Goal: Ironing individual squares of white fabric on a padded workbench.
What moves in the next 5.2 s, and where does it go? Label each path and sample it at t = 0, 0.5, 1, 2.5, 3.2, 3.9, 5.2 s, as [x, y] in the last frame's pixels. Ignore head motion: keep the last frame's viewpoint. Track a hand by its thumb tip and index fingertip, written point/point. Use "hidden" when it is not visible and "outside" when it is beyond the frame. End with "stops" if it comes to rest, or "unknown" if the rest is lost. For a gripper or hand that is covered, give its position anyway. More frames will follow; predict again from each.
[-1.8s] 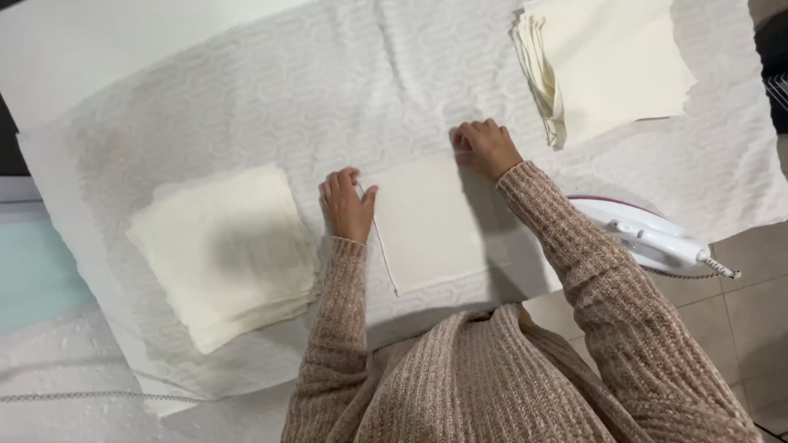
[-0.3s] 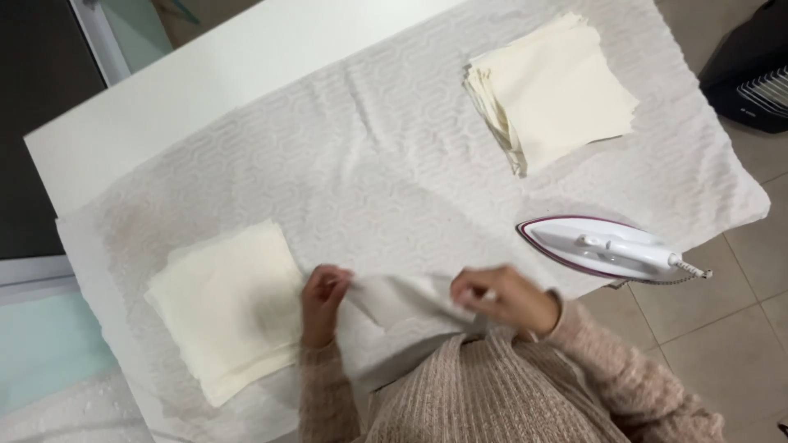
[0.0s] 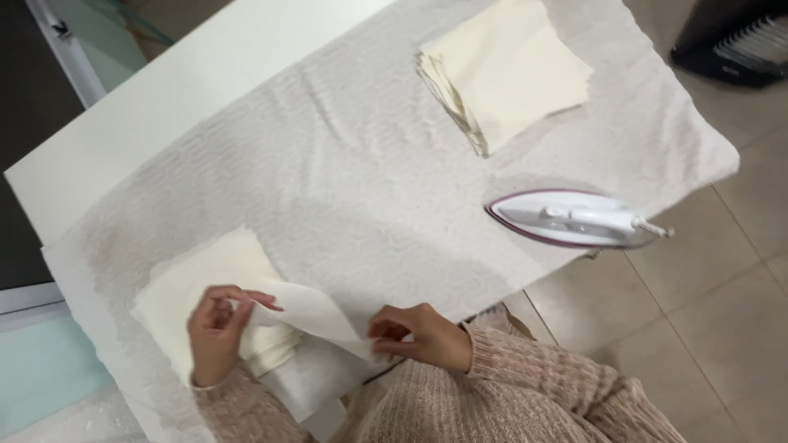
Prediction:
white and magenta iron: [566, 218] [566, 218] [566, 218] [566, 218] [566, 218] [507, 306] [489, 312]
white fabric square: [314, 314] [391, 288] [391, 280] [387, 279] [385, 274] [385, 274] [386, 284]
left hand: [253, 299]/[245, 295] [383, 222]/[383, 212] [396, 215]/[402, 204] [440, 299]/[459, 281] [433, 303]/[448, 281] [432, 297]/[447, 277] [422, 250]/[420, 250]
right hand: [376, 351]/[368, 334] [446, 292]/[451, 280] [450, 284]/[461, 273] [450, 291]/[450, 292] [525, 244]/[533, 233] [498, 318]/[511, 313] [475, 329]/[487, 319]

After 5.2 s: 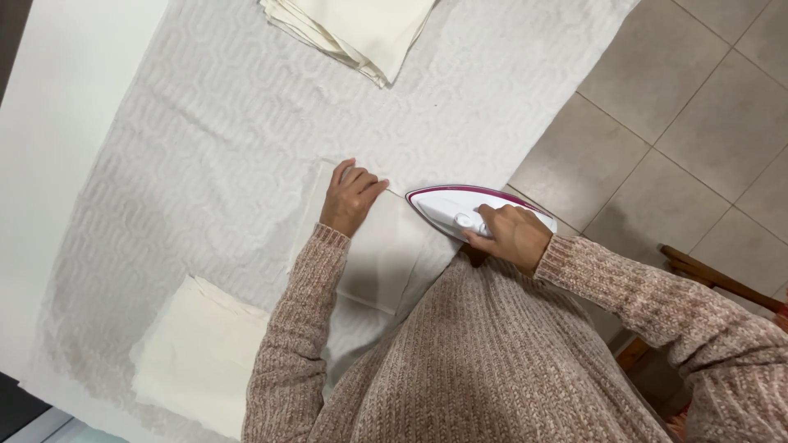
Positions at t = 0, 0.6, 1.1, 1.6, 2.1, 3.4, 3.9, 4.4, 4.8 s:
white and magenta iron: [475, 219] [458, 211] [457, 206] [455, 204] [434, 195] [410, 184] [476, 215] [499, 219] [425, 173]
left hand: [386, 183]/[384, 183] [380, 182]/[383, 177] [333, 164]/[329, 157] [324, 160]/[327, 164] [325, 160]/[330, 160] [347, 188]/[323, 159] [363, 184]/[336, 159] [362, 184]/[336, 159] [365, 192]/[332, 167]
right hand: [470, 237]/[480, 219] [452, 228]/[464, 212] [448, 222]/[462, 208] [445, 219]/[462, 204] [426, 211]/[443, 196] [402, 195]/[426, 185] [471, 227]/[493, 220] [498, 235]/[517, 224] [421, 182]/[443, 170]

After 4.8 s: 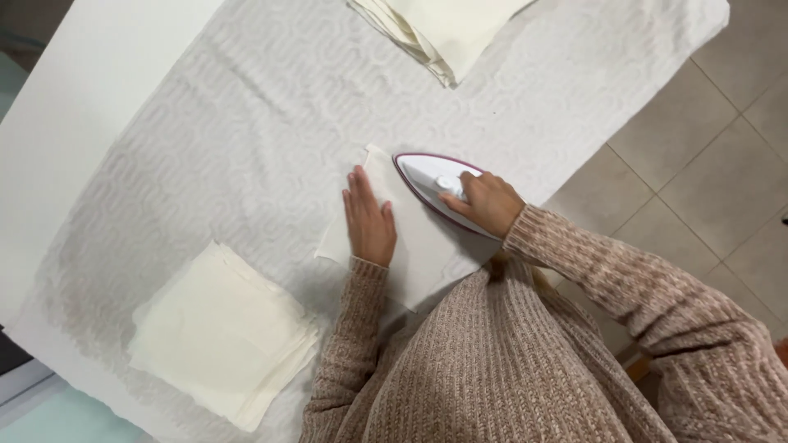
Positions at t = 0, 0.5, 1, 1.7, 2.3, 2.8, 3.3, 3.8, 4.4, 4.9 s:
white and magenta iron: [453, 190] [421, 175] [501, 182] [524, 157] [524, 157] [524, 157] [524, 157] [524, 157] [503, 204] [538, 147]
white fabric square: [401, 230] [401, 230] [401, 230] [393, 228] [384, 230] [396, 233] [351, 141] [419, 3] [396, 42] [396, 42]
white fabric square: [222, 332] [222, 332] [222, 332] [222, 332] [222, 332] [222, 332] [222, 332] [222, 332] [222, 332] outside
left hand: [387, 200]/[360, 171] [394, 199]/[366, 174] [380, 186]/[351, 157] [373, 173]/[367, 169] [371, 177]/[371, 171] [363, 173]/[359, 157] [283, 135]/[249, 96] outside [306, 308]/[303, 304] [299, 364]/[295, 358]
right hand: [444, 198]/[464, 191] [415, 182]/[439, 177] [493, 190]/[517, 181] [394, 170]/[390, 156] [391, 171]/[376, 159] [376, 172]/[377, 157] [420, 73]/[422, 56] [489, 21]/[484, 16] [522, 206]/[521, 156] [567, 137]/[566, 122]

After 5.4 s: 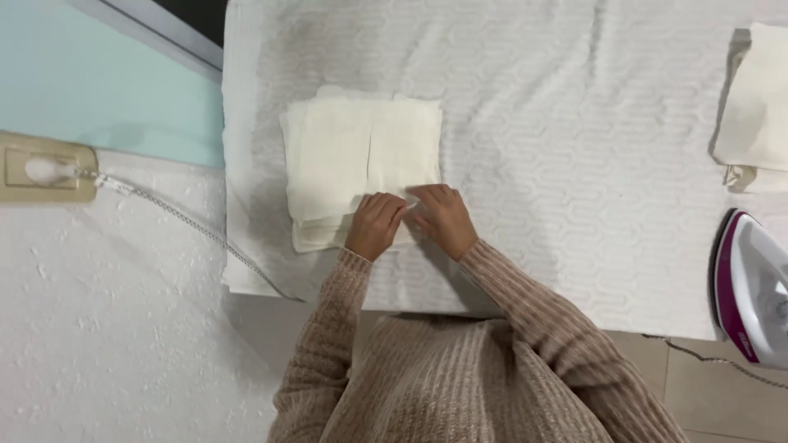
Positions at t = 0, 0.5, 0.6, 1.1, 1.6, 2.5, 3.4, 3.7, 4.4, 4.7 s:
white and magenta iron: [756, 289] [756, 289] [756, 289] [756, 289] [756, 289] [666, 261] [548, 229] [638, 273] [647, 261] [608, 211]
white fabric square: [366, 162] [499, 189] [515, 184] [580, 223] [555, 239] stops
left hand: [406, 208]/[407, 205] [408, 178]/[435, 174] [449, 156]/[468, 146] [492, 249]/[510, 258] [486, 268]/[496, 275] [516, 197]/[507, 184] [468, 178]/[469, 154] [470, 177]/[471, 152] [521, 193]/[519, 160] [503, 169]/[494, 161]
right hand: [413, 219]/[406, 190] [577, 178]/[581, 169] [620, 149]/[616, 146] [627, 291]/[629, 281] [628, 307]/[621, 297] [626, 258]/[634, 277] [525, 233]/[540, 242] [614, 265]/[612, 285] [619, 251]/[615, 275] [575, 205]/[585, 225]

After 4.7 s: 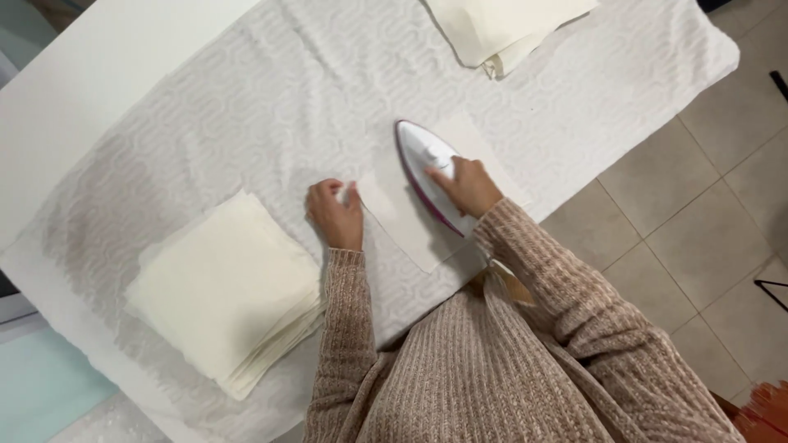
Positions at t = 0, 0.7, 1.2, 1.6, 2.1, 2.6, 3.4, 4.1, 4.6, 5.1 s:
white and magenta iron: [436, 175] [529, 175] [574, 161] stops
white fabric square: [443, 191] [443, 191] [448, 214] [415, 221] [399, 183] [306, 224] [370, 187] [384, 183] [397, 185] [402, 186]
left hand: [354, 184]/[340, 186] [387, 173]/[367, 154] [407, 190]/[402, 180] [356, 227]/[346, 219] [400, 118]/[400, 103] [246, 170]/[226, 154] [447, 237]/[431, 214] [388, 276]/[379, 271] [401, 274]/[398, 273] [330, 187]/[319, 193]
right hand: [421, 177]/[446, 178] [517, 171]/[534, 180] [454, 171]/[413, 161] [462, 193]/[462, 189] [463, 202]/[463, 193] [398, 288]/[390, 282] [452, 221]/[458, 222] [466, 216]/[465, 213] [483, 217]/[482, 210] [409, 299]/[389, 271]

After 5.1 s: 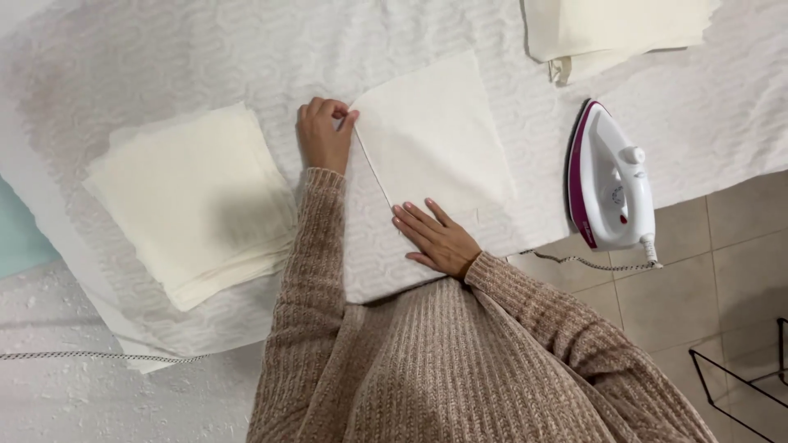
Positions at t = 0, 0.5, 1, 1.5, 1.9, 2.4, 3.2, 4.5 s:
white and magenta iron: [609, 178] [609, 178] [609, 178] [609, 178] [609, 178] [609, 178] [609, 178] [600, 165]
white fabric square: [433, 138] [424, 139] [417, 140] [421, 145] stops
left hand: [358, 114]/[344, 115] [359, 161]/[350, 149] [398, 228]/[397, 226] [397, 234]/[395, 232] [396, 231]/[391, 229] [392, 245]/[395, 238] [391, 243]/[400, 229] [391, 245]/[397, 228]
right hand: [402, 252]/[394, 218] [460, 202]/[449, 185] [505, 195]/[499, 192] [499, 203]/[493, 195] [396, 235]/[399, 222] [400, 227]/[406, 219] [400, 228]/[407, 220] [609, 159]/[612, 160]

